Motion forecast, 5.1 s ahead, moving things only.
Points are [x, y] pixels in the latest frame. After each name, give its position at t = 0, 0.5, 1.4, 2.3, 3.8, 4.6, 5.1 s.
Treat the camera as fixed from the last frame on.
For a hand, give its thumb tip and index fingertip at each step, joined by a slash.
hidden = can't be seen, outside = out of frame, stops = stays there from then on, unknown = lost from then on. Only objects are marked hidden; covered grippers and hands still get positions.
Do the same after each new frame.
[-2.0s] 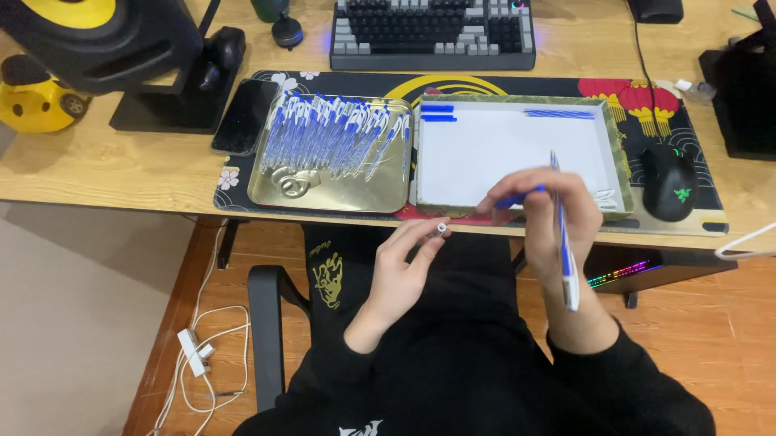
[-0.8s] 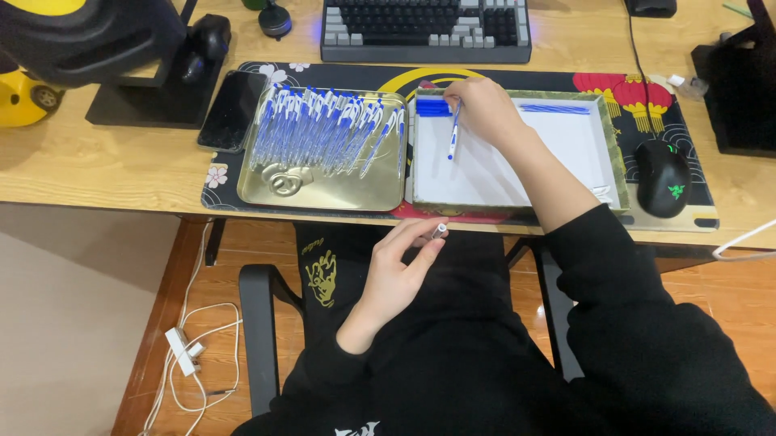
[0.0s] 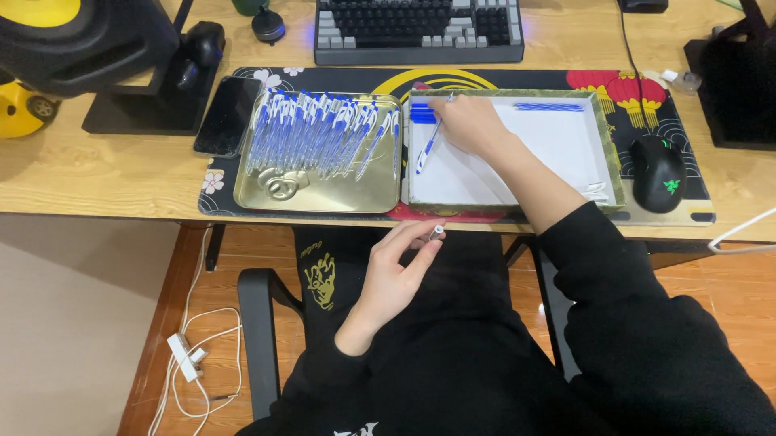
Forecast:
blue and white ballpoint pen: [430, 140] [447, 134] [446, 146] [437, 170] [482, 239] [500, 227] [446, 196]
clear pen barrel with white top: [436, 233] [438, 234] [440, 236] [443, 236] [446, 182] [473, 175] hidden
thin blue ink refill: hidden hidden hidden hidden [420, 216] [426, 197] [397, 187]
left hand: [438, 243]/[445, 221] [439, 243]/[445, 221] [441, 245]/[450, 225] [445, 247]/[454, 226] [414, 218]/[426, 213] [409, 220]/[418, 212] [383, 211]/[393, 207]
right hand: [436, 117]/[431, 109] [435, 122]/[434, 110] [460, 125]/[450, 111] [463, 143]/[452, 119] [436, 193]/[437, 182] [445, 184]/[442, 174] [429, 187]/[429, 186]

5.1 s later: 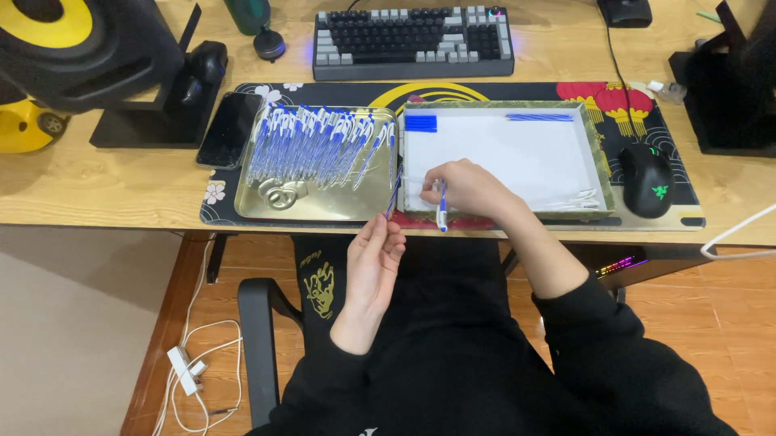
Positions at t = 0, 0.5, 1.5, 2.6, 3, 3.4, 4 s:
blue and white ballpoint pen: [441, 203] [460, 202] [558, 176] [575, 177] [567, 180] [586, 199] [504, 272]
clear pen barrel with white top: [371, 155] [371, 155] [371, 155] [371, 155] [371, 155] [375, 147] [460, 251]
thin blue ink refill: [394, 196] [386, 191] [546, 122] hidden hidden hidden hidden
left hand: [380, 219]/[390, 215] [377, 217]/[387, 215] [377, 214]/[401, 214] [449, 214]/[445, 205] [374, 157]/[374, 144] [366, 163]/[366, 150] [451, 255]/[464, 236]
right hand: [425, 196]/[425, 194] [408, 184]/[396, 182] [545, 167]/[543, 166] [561, 156]/[553, 156] [548, 151]/[538, 151] [553, 153]/[533, 150] [455, 238]/[453, 236]

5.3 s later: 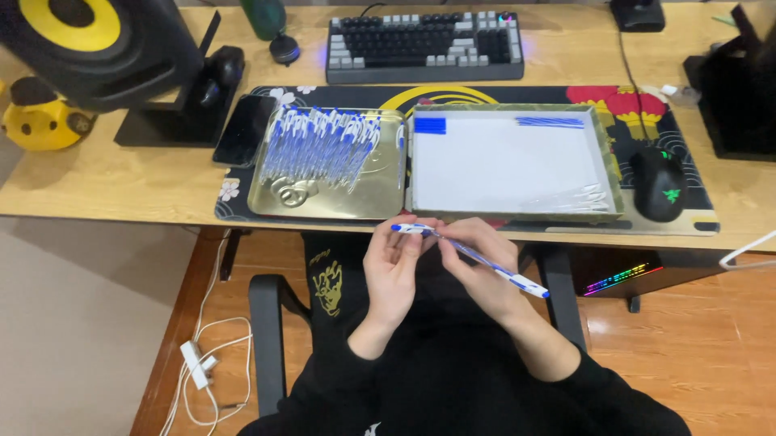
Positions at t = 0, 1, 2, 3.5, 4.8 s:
blue and white ballpoint pen: [487, 263] [481, 267] [529, 192] [429, 145] [527, 223]
clear pen barrel with white top: [430, 231] [425, 234] [434, 236] [432, 235] [491, 169]
small blue pen clip: [405, 228] [400, 233] [489, 161] [422, 132] [427, 134]
left hand: [418, 233]/[414, 215] [416, 237]/[412, 221] [447, 247]/[444, 230] [448, 253]/[450, 237] [420, 230]/[430, 230]
right hand: [438, 239]/[439, 232] [431, 243]/[427, 237] [487, 149]/[490, 145] [430, 121]/[428, 120] [470, 175]/[461, 171]

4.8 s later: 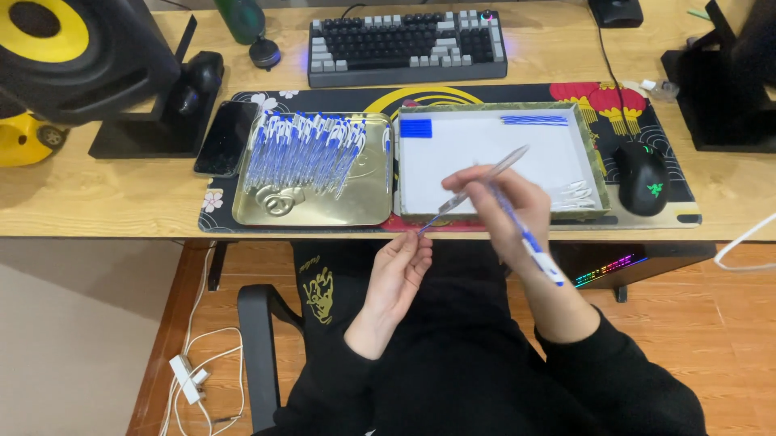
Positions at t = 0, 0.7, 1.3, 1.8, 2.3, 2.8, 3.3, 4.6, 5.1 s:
blue and white ballpoint pen: [519, 225] [511, 190] [439, 193] [469, 222] [535, 135] [559, 122] [558, 131] [535, 151] [555, 139]
clear pen barrel with white top: [484, 179] [467, 162] hidden hidden hidden [563, 118] [523, 165] [543, 187] [535, 191]
thin blue ink refill: [430, 223] [422, 208] [405, 206] [469, 160] [519, 125] [525, 122] hidden hidden hidden
left hand: [411, 234]/[421, 233] [400, 229]/[409, 230] [386, 226]/[396, 225] [391, 228]/[407, 221] [391, 227]/[409, 228] [398, 226]/[414, 236] [401, 229]/[417, 237] [402, 231]/[414, 239] [380, 190]/[390, 185]
right hand: [460, 179]/[451, 175] [443, 158]/[441, 156] [412, 209]/[406, 209] [419, 204]/[403, 192] [542, 132]/[537, 118] [557, 118]/[552, 115] [556, 136]/[555, 127] [542, 154]/[528, 158] [560, 143]/[546, 141]

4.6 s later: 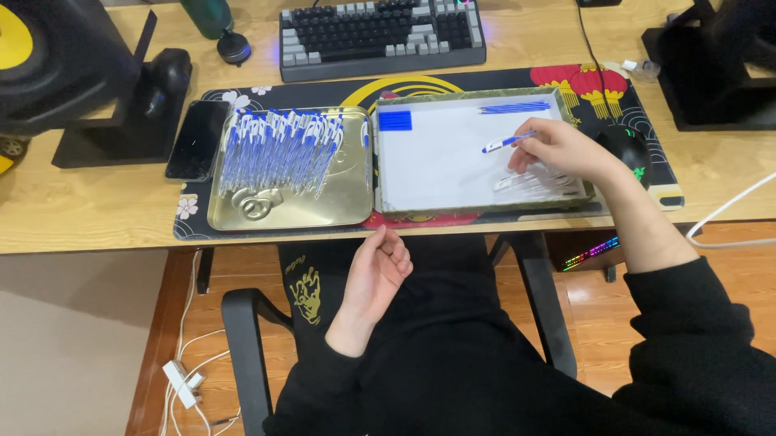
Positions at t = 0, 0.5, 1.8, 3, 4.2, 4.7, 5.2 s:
blue and white ballpoint pen: [515, 139] [535, 127] [527, 198] [442, 270] [442, 266] [457, 135] [435, 121]
clear pen barrel with white top: [367, 150] [367, 150] [377, 174] [384, 221] [395, 237] [397, 228] [403, 227]
small blue pen clip: hidden hidden hidden [355, 223] [398, 233] [439, 141] [425, 126]
left hand: [383, 229]/[395, 237] [357, 189]/[368, 183] [359, 204]/[356, 172] [376, 224]/[364, 212] [406, 238]/[393, 226] [404, 234]/[399, 225] [408, 236]/[405, 225]
right hand: [523, 143]/[508, 147] [539, 131]/[525, 129] [484, 179]/[466, 170] [399, 244]/[395, 229] [394, 243]/[391, 230] [432, 117]/[432, 121] [446, 134]/[422, 119]

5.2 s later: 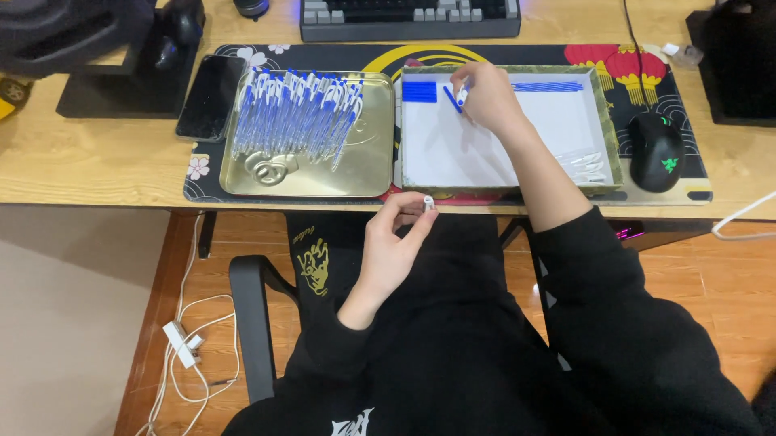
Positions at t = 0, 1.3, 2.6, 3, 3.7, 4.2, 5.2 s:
blue and white ballpoint pen: [463, 94] [459, 85] [514, 223] [660, 152] [591, 150] [536, 172] [532, 125]
clear pen barrel with white top: [428, 203] [427, 208] [481, 176] [604, 91] [569, 155] hidden hidden
thin blue ink refill: hidden hidden [442, 205] [447, 190] [443, 190] [448, 180] [510, 101]
left hand: [433, 213]/[430, 201] [432, 216]/[430, 202] [431, 211]/[441, 209] [426, 210]/[436, 207] [424, 209]/[434, 210] [420, 208]/[428, 205] [395, 204]/[430, 195]
right hand: [474, 109]/[450, 91] [450, 77]/[444, 72] [460, 190]/[460, 180] [587, 112]/[591, 100] [568, 135]/[557, 134] [472, 146]/[470, 160] [531, 102]/[526, 107]

